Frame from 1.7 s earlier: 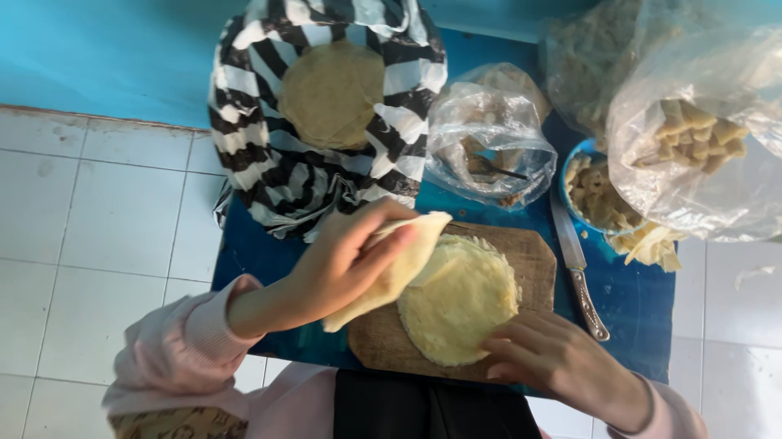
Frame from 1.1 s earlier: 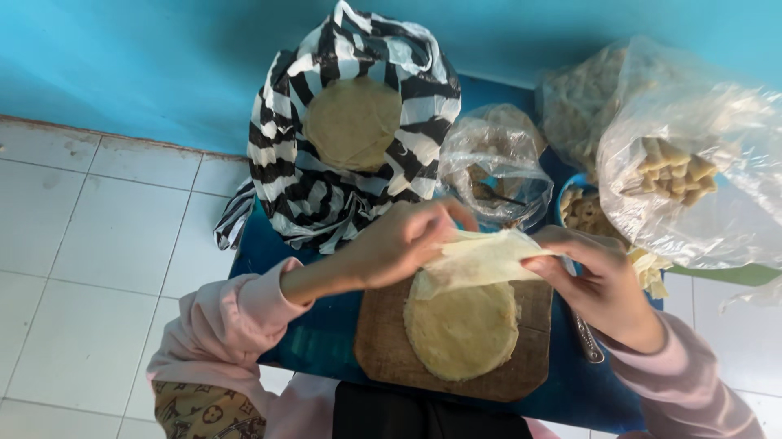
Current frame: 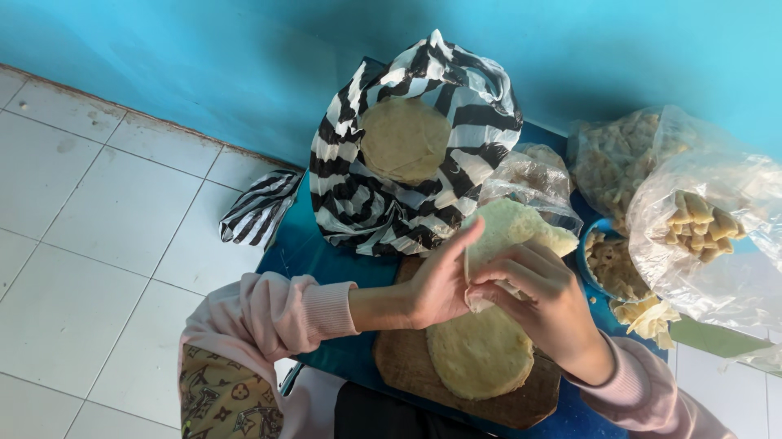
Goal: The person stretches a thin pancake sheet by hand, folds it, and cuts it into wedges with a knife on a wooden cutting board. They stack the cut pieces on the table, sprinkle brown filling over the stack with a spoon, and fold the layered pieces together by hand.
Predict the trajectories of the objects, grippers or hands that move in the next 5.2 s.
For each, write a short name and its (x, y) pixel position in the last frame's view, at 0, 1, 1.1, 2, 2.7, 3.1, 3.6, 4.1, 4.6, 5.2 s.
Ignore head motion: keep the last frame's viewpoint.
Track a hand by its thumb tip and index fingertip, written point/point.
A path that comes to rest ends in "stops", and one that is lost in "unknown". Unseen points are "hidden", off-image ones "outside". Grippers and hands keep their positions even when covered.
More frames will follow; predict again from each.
thin pancake sheet: (511, 238) (483, 223) (483, 221) (481, 227) (472, 248) (473, 232) (476, 223) (465, 226) (445, 231) (392, 227)
thin pancake sheet: hidden hidden hidden hidden hidden hidden (545, 211) (575, 204) (579, 221) (618, 241)
left hand: (469, 220)/(515, 246) (468, 257)/(492, 258) (469, 256)/(489, 264) (465, 253)/(491, 231) (453, 229)/(482, 234) (433, 210)/(472, 208) (422, 196)/(470, 196) (419, 202)/(471, 204) (392, 192)/(444, 203) (345, 183)/(396, 191)
right hand: (474, 298)/(480, 278) (476, 269)/(487, 245) (479, 262)/(484, 246) (489, 230)/(495, 230) (494, 231)/(492, 226) (535, 216)/(527, 216) (593, 202)/(578, 203) (653, 191)/(640, 192) (672, 192)/(663, 193) (731, 212)/(726, 212)

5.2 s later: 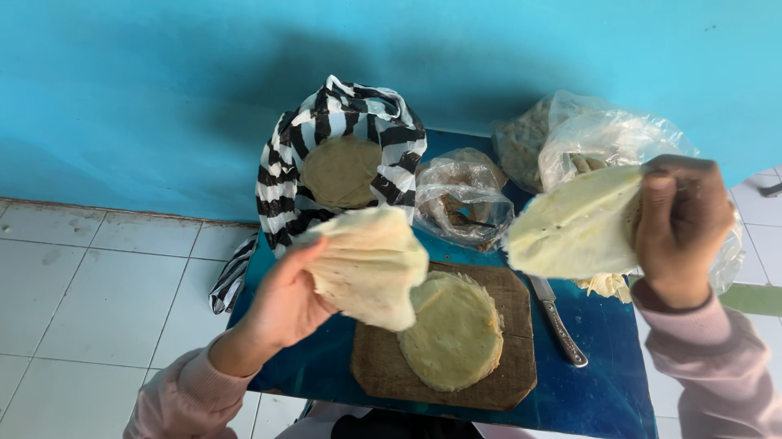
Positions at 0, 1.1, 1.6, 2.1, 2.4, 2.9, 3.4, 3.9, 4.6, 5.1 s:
thin pancake sheet: (369, 266) (364, 280) (408, 296) (450, 270) (467, 249) (454, 363) (447, 306) (440, 319) (440, 328) (443, 331)
thin pancake sheet: (577, 226) (445, 332) hidden hidden hidden hidden hidden hidden hidden hidden
left hand: (316, 237)/(365, 232) (318, 258)/(361, 255) (371, 271)/(412, 274) (414, 268)/(425, 267) (423, 239)/(429, 234) (397, 343)/(415, 350) (412, 327)/(421, 322) (395, 347)/(405, 343) (410, 326)/(420, 305) (430, 369)/(457, 320)
right hand: (657, 176)/(656, 177) (445, 290)/(448, 280) (460, 271)/(442, 258) (488, 262)/(479, 259) (507, 243)/(499, 245) (504, 374)/(508, 373) (486, 349)/(479, 334) (475, 379)/(468, 363) (473, 338)/(464, 311) (528, 328)/(551, 308)

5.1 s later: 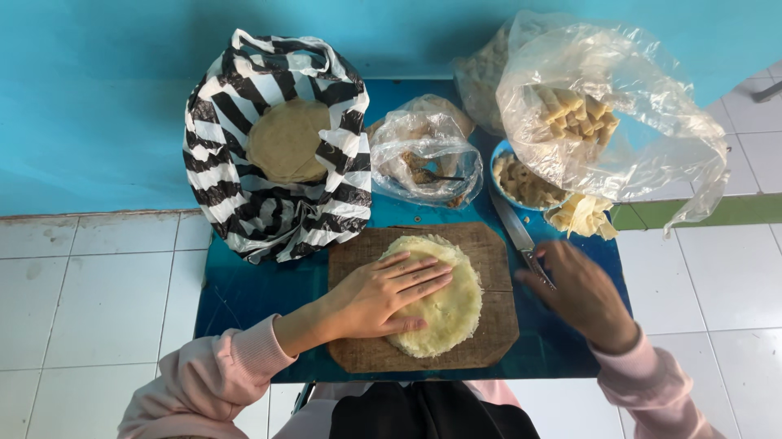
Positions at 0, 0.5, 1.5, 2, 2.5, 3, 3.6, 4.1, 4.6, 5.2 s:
black and white striped plastic bag: (280, 146) (280, 146) (287, 119) (292, 125) (299, 134) (288, 148) stops
kitchen knife: (519, 238) hidden hidden hidden hidden (512, 230) (478, 289) (465, 299) (461, 310) (455, 324)
left hand: (427, 328)/(449, 277) (301, 251)/(247, 212) (306, 108)/(248, 77) (331, 130)/(316, 100) (326, 124)/(329, 100) (381, 206)/(388, 185) (409, 337)/(382, 231) (424, 344)/(413, 247) (417, 362)/(401, 262) (423, 362)/(430, 303)
right hand: (520, 274)/(542, 251) (468, 238)/(436, 208) (295, 129)/(295, 114) (309, 121)/(307, 108) (404, 212)/(407, 204) (520, 272)/(547, 261) (517, 307)/(500, 276) (526, 316)/(481, 288) (510, 325)/(480, 304) (503, 335)/(475, 319)

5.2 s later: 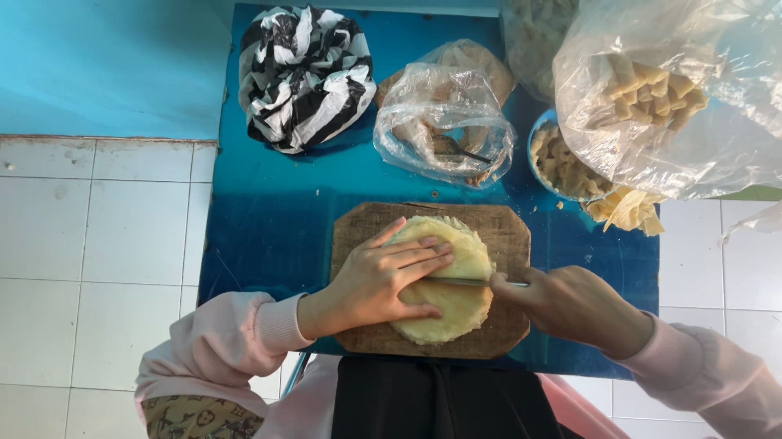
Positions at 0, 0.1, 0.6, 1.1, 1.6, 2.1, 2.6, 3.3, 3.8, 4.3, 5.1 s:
kitchen knife: (477, 283) (478, 286) (532, 292) (566, 283) (555, 274) (473, 263) (476, 278) (479, 270) (584, 191) (466, 183) (455, 249)
stack of pancake sheets: (437, 279) (437, 279) (437, 279) (437, 279) (437, 279) (437, 279) (437, 279) (437, 279) (437, 279) (441, 262) (439, 257)
left hand: (438, 313)/(451, 257) (439, 316)/(452, 258) (440, 312)/(453, 254) (441, 302)/(454, 244) (421, 310)/(418, 208) (431, 306)/(425, 200) (435, 314)/(426, 199) (437, 309)/(433, 197) (435, 240)/(432, 173) (443, 219)/(440, 191) (439, 217)/(441, 196)
right hand: (523, 293)/(496, 275) (525, 298)/(497, 278) (614, 317)/(569, 286) (619, 322)/(601, 293) (586, 304)/(583, 281) (517, 280)/(494, 257) (532, 299)/(503, 276) (545, 285)/(507, 263) (580, 242)/(607, 197) (469, 229)/(471, 201) (497, 260)/(493, 253)

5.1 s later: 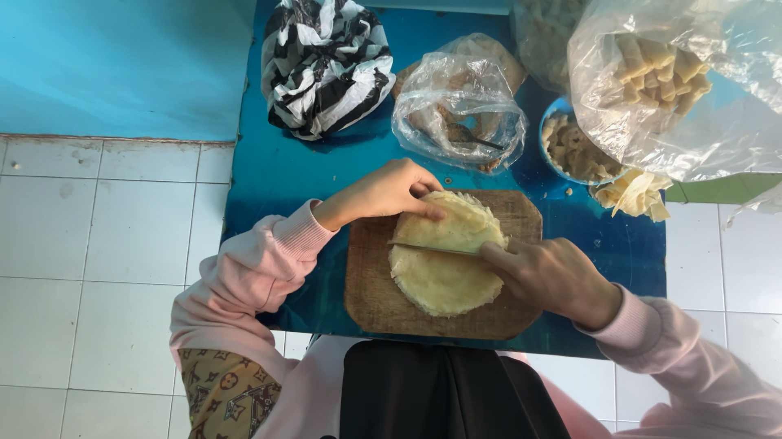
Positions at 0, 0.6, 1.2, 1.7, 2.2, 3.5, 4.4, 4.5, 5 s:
kitchen knife: (458, 251) (502, 258) (488, 156) (486, 164) (486, 163) (576, 155) (530, 134) (528, 157) (479, 274)
stack of pancake sheets: (447, 254) (451, 250) (455, 237) (456, 233) (453, 233) (458, 233) (457, 227) (456, 232) (457, 252)
left hand: (442, 220)/(444, 200) (443, 214)/(446, 196) (453, 201)/(462, 181) (440, 207)/(457, 162) (437, 190)/(436, 146) (450, 197)/(470, 182) (450, 201)/(475, 182) (446, 211)/(478, 196) (424, 265)/(458, 315)
right hand: (499, 263)/(496, 255) (578, 272)/(554, 257) (490, 216)/(504, 212) (490, 205)/(499, 203) (488, 194)/(502, 198) (562, 216)/(575, 190) (509, 202)/(518, 171) (510, 210)/(519, 180) (516, 270)/(493, 250)

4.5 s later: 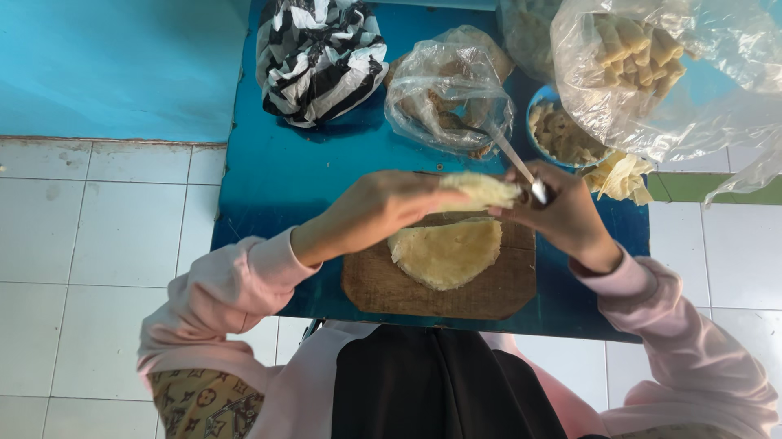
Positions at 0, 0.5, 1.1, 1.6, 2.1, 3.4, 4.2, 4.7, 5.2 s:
kitchen knife: (516, 161) (471, 275) (499, 191) (476, 216) (475, 222) (473, 267) (450, 278) (450, 281) (458, 304)
stack of pancake sheets: (447, 229) (448, 249) (449, 254) (448, 255) (435, 245) (413, 259) stops
left hand: (437, 212)/(468, 196) (416, 267)/(450, 315) (419, 260)/(393, 224) (420, 256)/(405, 230) (404, 218)/(387, 183) (419, 315)/(393, 218) (414, 325)/(383, 226) (416, 331)/(384, 233) (427, 340)/(427, 267)
right hand: (500, 213)/(507, 184) (507, 271)/(483, 251) (500, 230)/(498, 205) (486, 252)/(492, 228) (470, 262)/(491, 251) (513, 294)/(507, 265) (489, 297)/(478, 270) (486, 303)/(495, 286) (480, 322)/(499, 304)

